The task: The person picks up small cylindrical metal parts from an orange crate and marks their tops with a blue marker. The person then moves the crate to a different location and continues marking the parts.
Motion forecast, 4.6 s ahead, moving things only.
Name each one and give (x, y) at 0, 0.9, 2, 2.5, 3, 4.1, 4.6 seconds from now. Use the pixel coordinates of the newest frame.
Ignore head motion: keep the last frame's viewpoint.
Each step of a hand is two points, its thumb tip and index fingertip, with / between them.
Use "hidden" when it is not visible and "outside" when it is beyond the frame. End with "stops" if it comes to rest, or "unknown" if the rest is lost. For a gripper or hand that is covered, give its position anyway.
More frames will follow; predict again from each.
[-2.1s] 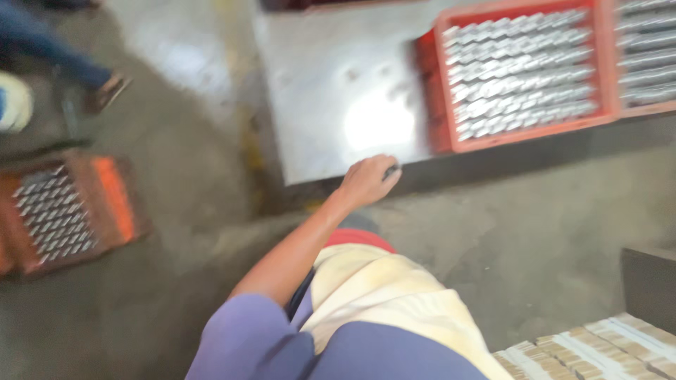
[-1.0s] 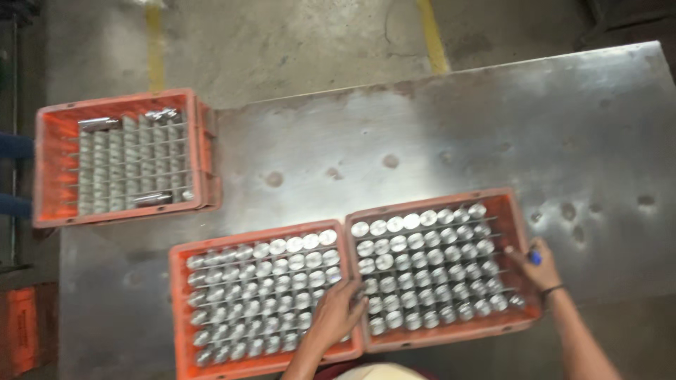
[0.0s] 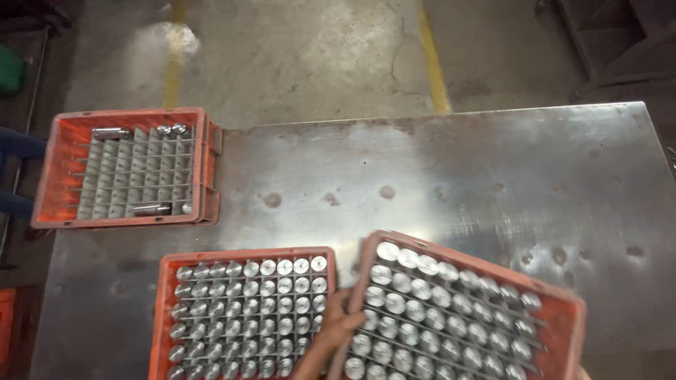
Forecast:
orange crate full of metal cylinders: (459, 322) (248, 334) (230, 349) stops
blue marker: hidden (399, 316) (496, 325) hidden hidden outside outside
left hand: (365, 314)/(365, 294) (188, 321)/(202, 300) (166, 357)/(166, 337) (176, 345)/(172, 336) outside/(162, 366) (175, 362)/(203, 345) outside/(161, 368)
right hand: (522, 330)/(523, 314) (375, 312)/(380, 300) (446, 302)/(445, 297) outside unknown

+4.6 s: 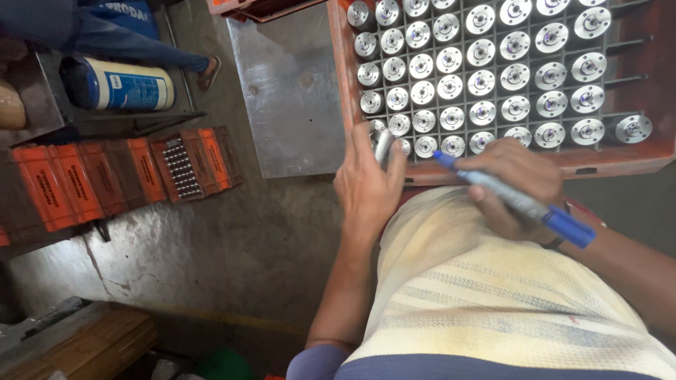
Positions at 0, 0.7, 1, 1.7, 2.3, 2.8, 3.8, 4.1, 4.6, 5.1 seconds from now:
blue marker: (513, 198) (506, 195) (466, 216) (502, 186) (519, 175) (467, 204) (523, 174) (498, 184) (484, 205) (539, 180)
steel cylinder part: (375, 128) (363, 137) (406, 138) (352, 122) hidden hidden hidden (374, 130) stops
steel cylinder part: (399, 125) (399, 125) (399, 125) (399, 125) (394, 126) (419, 122) hidden hidden hidden hidden
steel cylinder part: (424, 121) (424, 121) (424, 121) (424, 121) (424, 121) (418, 121) (409, 121) (432, 117) (430, 125) hidden
left hand: (397, 150)/(381, 134) (350, 130)/(367, 116) (384, 121)/(414, 116) (386, 142)/(370, 107) (400, 135)/(377, 103) (395, 97)/(424, 96) (416, 131)/(395, 107) (412, 89)/(443, 93) (427, 105)/(430, 98) (444, 126)/(423, 101)
right hand: (469, 186)/(459, 170) (473, 177)/(465, 159) (443, 192)/(434, 178) (468, 174)/(461, 152) (486, 162)/(482, 139) (446, 181)/(439, 165) (491, 157)/(488, 135) (462, 178)/(459, 160) (463, 182)/(460, 165) (510, 162)/(509, 140)

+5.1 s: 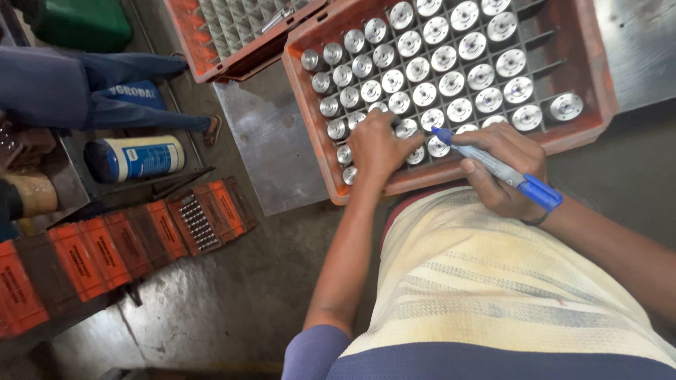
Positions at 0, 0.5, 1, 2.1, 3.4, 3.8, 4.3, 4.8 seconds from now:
blue marker: (496, 168) (482, 176) (474, 196) (494, 184) (530, 173) (529, 183) (554, 170) (500, 195)
steel cylinder part: hidden hidden hidden hidden hidden hidden (429, 141) (448, 115)
left hand: (414, 137)/(391, 119) (400, 108)/(419, 110) (406, 117)/(410, 113) (423, 100)/(435, 102) (450, 84)/(464, 87) (455, 106)/(451, 93) (458, 150)/(434, 139) (433, 89)/(454, 96)
right hand: (467, 157)/(461, 138) (449, 173)/(444, 160) (452, 179)/(446, 165) (469, 173)/(466, 157) (488, 167)/(483, 151) (498, 169)/(493, 152) (525, 152)/(520, 135) (483, 171)/(481, 159)

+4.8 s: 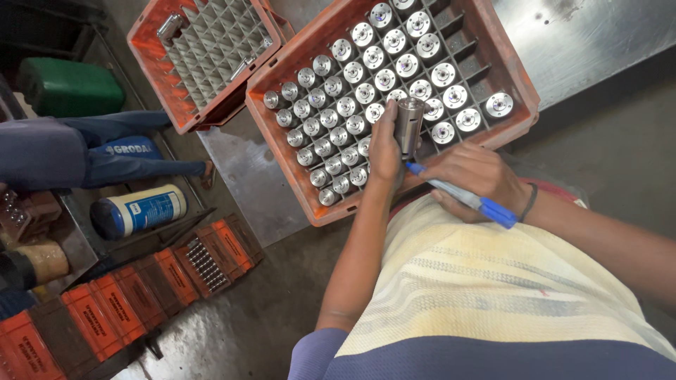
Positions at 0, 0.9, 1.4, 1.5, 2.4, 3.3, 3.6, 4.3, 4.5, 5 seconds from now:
blue marker: (461, 194) (496, 164) (449, 198) (466, 183) (475, 165) (451, 176) (457, 169) (432, 191) (432, 192) (439, 174)
steel cylinder part: (410, 127) (395, 161) stops
steel cylinder part: hidden hidden hidden hidden (358, 167) (364, 154) (354, 179) stops
steel cylinder part: (359, 176) hidden hidden hidden hidden hidden (356, 176) (367, 157) (365, 161) (349, 182)
steel cylinder part: (341, 185) (341, 185) (341, 185) (341, 185) hidden hidden hidden hidden hidden (326, 186)
left hand: (390, 106)/(412, 109) (408, 164)/(385, 156) (380, 117)/(403, 114) (375, 117)/(399, 115) (375, 169)/(366, 149) (375, 147)/(374, 142) (362, 170)/(348, 164) (347, 137)/(369, 129) (359, 144)/(360, 139) (346, 181)/(339, 174)
right hand: (441, 175)/(437, 164) (465, 155)/(461, 138) (429, 183)/(424, 172) (430, 188)/(425, 175) (440, 163)/(433, 149) (421, 179)/(413, 166) (426, 165)/(418, 150) (401, 193)/(391, 181) (404, 195)/(393, 183) (410, 173)/(402, 161)

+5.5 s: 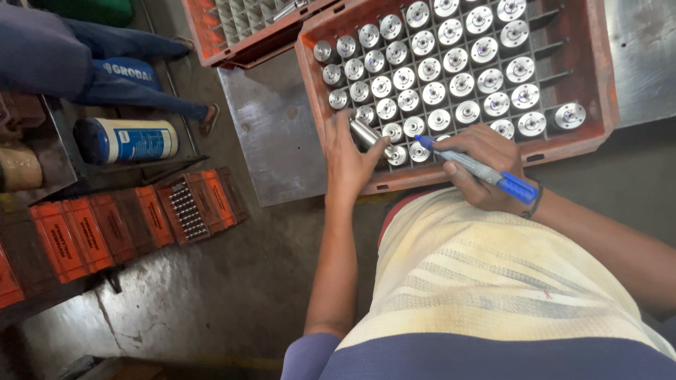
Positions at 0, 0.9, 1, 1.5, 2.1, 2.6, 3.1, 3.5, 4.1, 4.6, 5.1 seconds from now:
blue marker: (475, 169) (494, 154) (482, 168) (454, 185) (467, 176) (469, 168) (446, 192) (457, 179) (446, 191) (452, 182) (467, 167)
steel cylinder part: (368, 135) (356, 158) (350, 153) (386, 149) (363, 169) (377, 161) stops
steel cylinder part: (344, 122) (344, 122) (344, 122) (344, 122) (344, 122) (333, 124) (387, 143) (346, 127) (345, 124) stops
steel cylinder part: (365, 116) (365, 116) (365, 116) (365, 116) (365, 116) (365, 116) (363, 116) (361, 117) (358, 117) (391, 131) (368, 118)
left hand: (384, 139)/(352, 115) (363, 165)/(359, 143) (333, 146)/(356, 132) (372, 124)/(387, 120) (373, 173)/(369, 157) (332, 123)/(327, 107) (376, 121)/(385, 113) (360, 131)/(342, 120) (353, 115)/(358, 102) (388, 115)/(392, 105) (383, 124)/(368, 108)
right hand: (450, 159)/(443, 145) (462, 148)/(455, 133) (449, 160)/(443, 146) (424, 186)/(416, 177) (437, 169)/(431, 154) (435, 164)/(428, 150) (423, 182)/(414, 168) (430, 172)/(422, 156) (425, 173)/(417, 159) (424, 174)/(418, 161) (439, 158)/(434, 143)

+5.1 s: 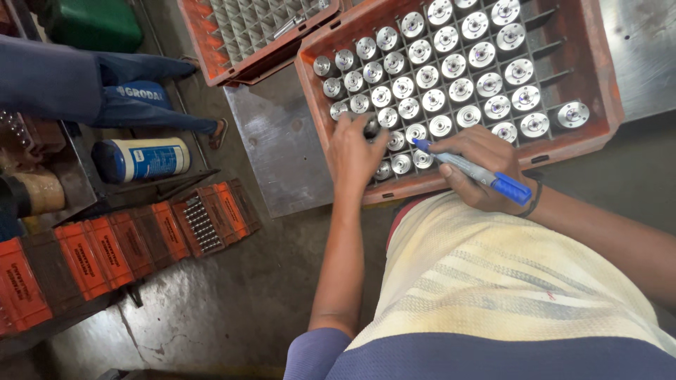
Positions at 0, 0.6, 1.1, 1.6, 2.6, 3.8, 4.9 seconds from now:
blue marker: (471, 171) (458, 189) (465, 182) (494, 167) (495, 169) (485, 181) (513, 179)
steel cylinder part: (388, 117) (405, 127) (390, 130) hidden hidden (383, 119) (383, 119)
steel cylinder part: (409, 109) (409, 109) (409, 109) (396, 113) (400, 119) hidden (400, 110)
steel cylinder part: (433, 100) (433, 100) (433, 100) (433, 100) (433, 100) (435, 117) hidden
steel cylinder part: (461, 90) (461, 90) (461, 90) (461, 90) (461, 90) (461, 90) (451, 113)
left hand: (386, 132)/(370, 116) (392, 111)/(409, 104) (392, 116)/(390, 112) (404, 116)/(389, 97) (409, 119)/(392, 108) (428, 95)/(432, 95) (433, 84)/(461, 95)
right hand: (443, 164)/(436, 149) (434, 176)/(427, 160) (437, 175)/(432, 162) (459, 159)/(457, 144) (466, 159)/(463, 143) (464, 164)/(462, 149) (483, 166)/(480, 152)

